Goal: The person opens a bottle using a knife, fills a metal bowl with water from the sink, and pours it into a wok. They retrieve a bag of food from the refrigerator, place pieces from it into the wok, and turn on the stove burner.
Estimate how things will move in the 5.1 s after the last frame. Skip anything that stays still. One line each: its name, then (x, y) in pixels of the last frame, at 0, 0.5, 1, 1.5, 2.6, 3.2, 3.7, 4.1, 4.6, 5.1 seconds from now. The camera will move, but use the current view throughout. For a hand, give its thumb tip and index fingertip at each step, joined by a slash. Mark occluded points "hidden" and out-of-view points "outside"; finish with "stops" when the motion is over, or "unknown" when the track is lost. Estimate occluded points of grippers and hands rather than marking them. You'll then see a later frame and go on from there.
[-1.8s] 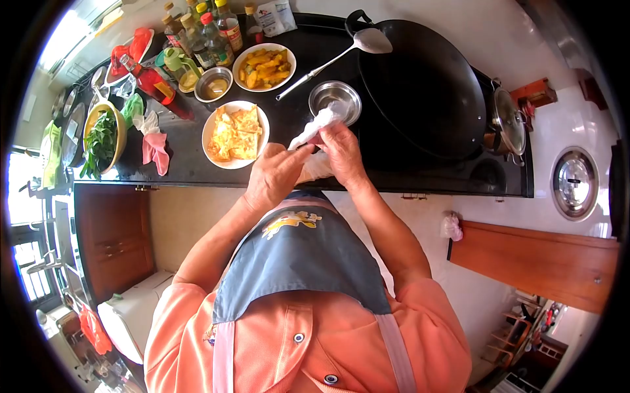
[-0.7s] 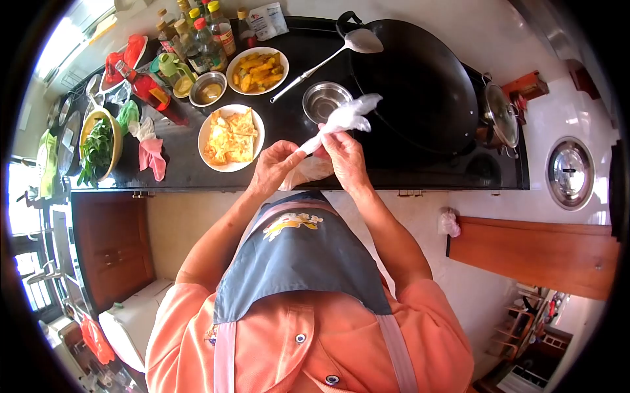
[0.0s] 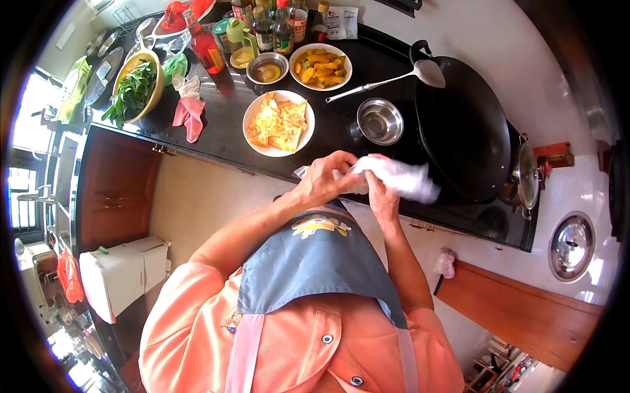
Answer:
clear plastic bag of brown slabs: (379, 177) (364, 168) (363, 167) (365, 160) (352, 177) (369, 192) (372, 215) (369, 209) (374, 212) (368, 203)
metal spatula: (392, 81) (392, 81) (392, 81) (392, 81) (392, 81) (392, 81) (392, 81) (395, 82) (466, 36) (493, 134)
left hand: (358, 178)/(353, 166) (343, 160)/(347, 150) (354, 161)/(362, 143) (338, 143)/(345, 127) (349, 98)/(360, 100) (355, 134)/(377, 117) (355, 174)/(369, 161) (342, 177)/(353, 163) (359, 183)/(365, 175) (352, 163)/(350, 145)
right hand: (366, 166)/(370, 160) (363, 173)/(367, 159) (377, 168)/(383, 147) (410, 159)/(416, 144) (348, 250)/(343, 235) (410, 180)/(423, 147) (383, 89)/(387, 92) (387, 72)/(379, 79) (488, 9)/(466, 13) (495, 156)/(489, 151)

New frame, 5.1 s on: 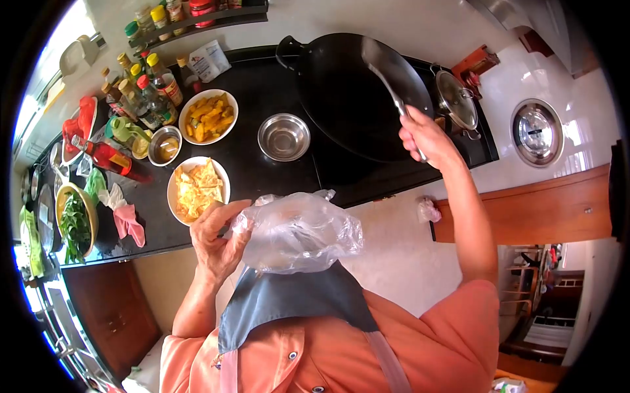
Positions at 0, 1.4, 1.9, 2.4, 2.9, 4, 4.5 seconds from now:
metal spatula: (392, 93) (367, 115) (373, 120) (383, 121) (417, 105) (399, 89) (370, 89)
wide steel bowl: (283, 138) (283, 138) (290, 125) (264, 123) (346, 90) (285, 107) (268, 144)
left hand: (252, 222)/(244, 205) (265, 162)/(261, 164) (276, 141)/(266, 139) (239, 140)/(244, 134) (329, 90)/(330, 92) (260, 125)/(260, 113) (253, 161)/(254, 151)
right hand: (402, 116)/(394, 113) (393, 142)/(390, 134) (399, 148)/(395, 140) (408, 150)/(402, 142) (452, 145)/(444, 133) (417, 123)/(418, 115) (394, 127)/(398, 119)

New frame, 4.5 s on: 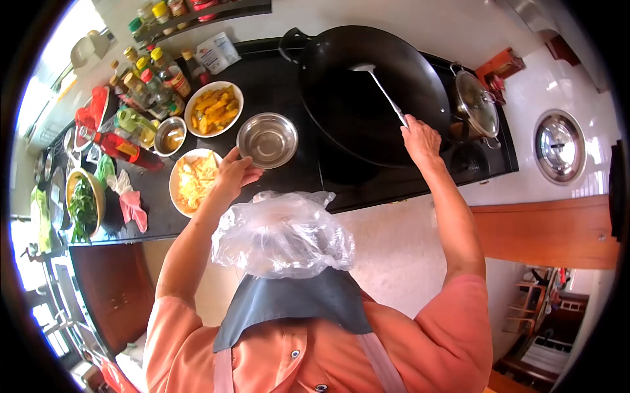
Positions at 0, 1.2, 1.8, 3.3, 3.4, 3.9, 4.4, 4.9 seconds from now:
clear plastic bag of brown slabs: (283, 236) (262, 241) (271, 230) (289, 231) (290, 233) (294, 236) (301, 225) (298, 221)
brown slab piece: hidden hidden hidden hidden (252, 232) (285, 222) (290, 217) (282, 217)
left hand: (251, 157)/(253, 146) (204, 234)/(215, 225) (208, 227)/(211, 215) (228, 226)/(233, 216) (227, 223)/(232, 212) (248, 217)/(246, 201) (275, 233)/(268, 221) (273, 228)/(262, 220)
right hand: (404, 128)/(409, 120) (271, 276)/(271, 269) (255, 265)/(251, 242) (255, 245)/(250, 229) (264, 247)/(255, 226) (301, 231)/(296, 205) (293, 225)/(291, 210) (280, 223)/(283, 207)

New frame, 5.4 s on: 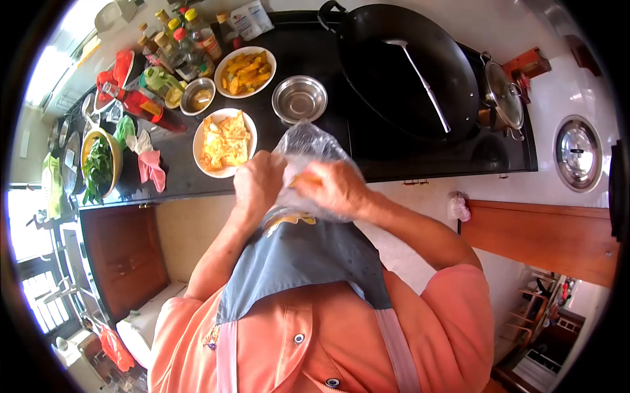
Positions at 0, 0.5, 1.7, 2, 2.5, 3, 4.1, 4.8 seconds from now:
clear plastic bag of brown slabs: (310, 169) (323, 169) (330, 169) (329, 171) (315, 183) (300, 190) (296, 154) (287, 152)
brown slab piece: (307, 181) (412, 126) (397, 84) stops
brown slab piece: hidden (283, 162) (299, 159) (298, 168) hidden hidden hidden hidden
left hand: (287, 164)/(274, 166) (287, 159)/(276, 160) (295, 171)/(293, 155) (292, 180)/(294, 156) (262, 192)/(264, 162) (248, 191)/(247, 159) (235, 149)/(241, 136) (230, 163)/(238, 152)
right hand: (299, 184)/(309, 178) (407, 121)/(403, 118) (323, 176)/(324, 160) (301, 177)/(307, 161) (305, 185)/(300, 177) (290, 202)/(281, 176) (284, 170)/(282, 148) (265, 149)/(263, 145)

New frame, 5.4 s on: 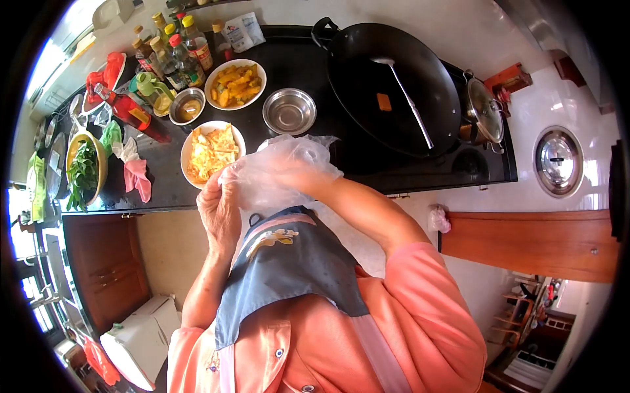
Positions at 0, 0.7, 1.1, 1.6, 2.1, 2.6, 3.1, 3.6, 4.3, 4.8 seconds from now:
clear plastic bag of brown slabs: (281, 172) (295, 176) (310, 181) (311, 179) (311, 179) (311, 179) (311, 179) (268, 163) stops
brown slab piece: hidden (303, 187) (383, 109) (395, 108) (401, 108) stops
brown slab piece: hidden (312, 195) (403, 128) (447, 85) (479, 54) (360, 204) (297, 156) hidden hidden hidden
left hand: (227, 174)/(238, 166) (240, 155)/(250, 149) (246, 167)/(255, 163) (252, 224)/(242, 182) (222, 219)/(218, 203) (236, 204)/(235, 192) (269, 227)/(274, 224) (282, 183)/(266, 163) (425, 210)/(415, 210) (422, 152)/(422, 143)
right hand: (261, 169)/(258, 164) (302, 203)/(308, 171) (411, 104)/(392, 106) (386, 96)/(390, 92) (460, 45)/(463, 43) (351, 201)/(348, 187) (309, 165)/(307, 148) (333, 216)/(334, 191) (469, 228)/(474, 217) (485, 206)/(486, 198)

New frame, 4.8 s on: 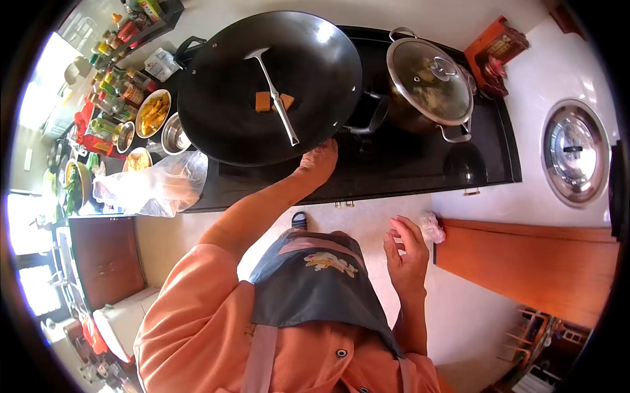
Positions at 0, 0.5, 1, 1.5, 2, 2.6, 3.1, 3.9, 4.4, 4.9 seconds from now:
clear plastic bag of brown slabs: (159, 186) (159, 186) (159, 186) (159, 186) (159, 186) (159, 186) (163, 171) (76, 171) (94, 191) (112, 189)
left hand: (331, 152)/(328, 140) (337, 150)/(321, 145) (337, 145)/(326, 149) (343, 148)/(320, 143) (306, 256)/(291, 246) (197, 269)/(188, 261) (159, 179)/(142, 176) (46, 175)/(46, 163) (79, 175)/(83, 167) (109, 201)/(111, 188)
right hand: (388, 236)/(392, 221) (427, 201)/(427, 186) (442, 202)/(440, 188) (443, 204)/(441, 191) (391, 222)/(387, 208) (201, 281)/(195, 269) (165, 267)/(161, 255) (123, 239)/(123, 230) (106, 244)/(109, 234) (103, 243)/(105, 233)

